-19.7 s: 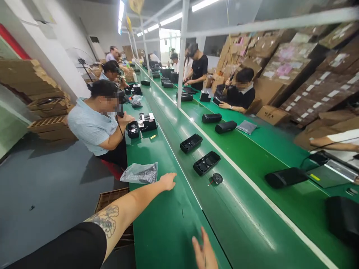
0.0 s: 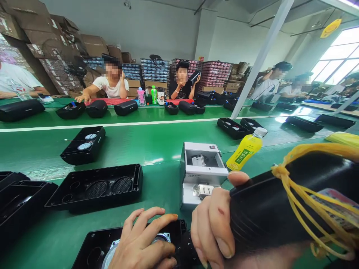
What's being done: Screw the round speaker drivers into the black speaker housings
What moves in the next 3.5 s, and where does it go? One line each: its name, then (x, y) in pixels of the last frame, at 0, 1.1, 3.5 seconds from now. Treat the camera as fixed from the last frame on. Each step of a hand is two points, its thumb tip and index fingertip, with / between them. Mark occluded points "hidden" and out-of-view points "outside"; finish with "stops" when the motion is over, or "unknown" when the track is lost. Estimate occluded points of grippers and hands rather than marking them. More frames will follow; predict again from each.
black electric screwdriver with yellow rubber bands: (280, 209) (192, 177) (250, 179)
left hand: (172, 252)/(172, 243) outside/(161, 243) (148, 256)/(162, 241)
right hand: (280, 206)/(236, 179) (209, 188)/(173, 208) (315, 178)/(229, 145)

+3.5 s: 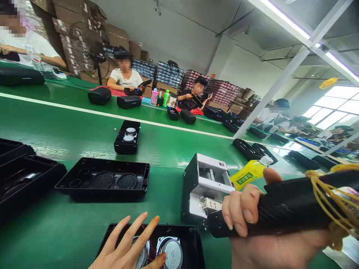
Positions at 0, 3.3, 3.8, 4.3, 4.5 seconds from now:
black electric screwdriver with yellow rubber bands: (286, 205) (301, 203) (283, 199) (305, 214) (269, 197)
right hand: (347, 217)/(266, 172) (349, 230)/(269, 181) (339, 226)/(254, 182) outside/(277, 175) (338, 215)/(246, 165)

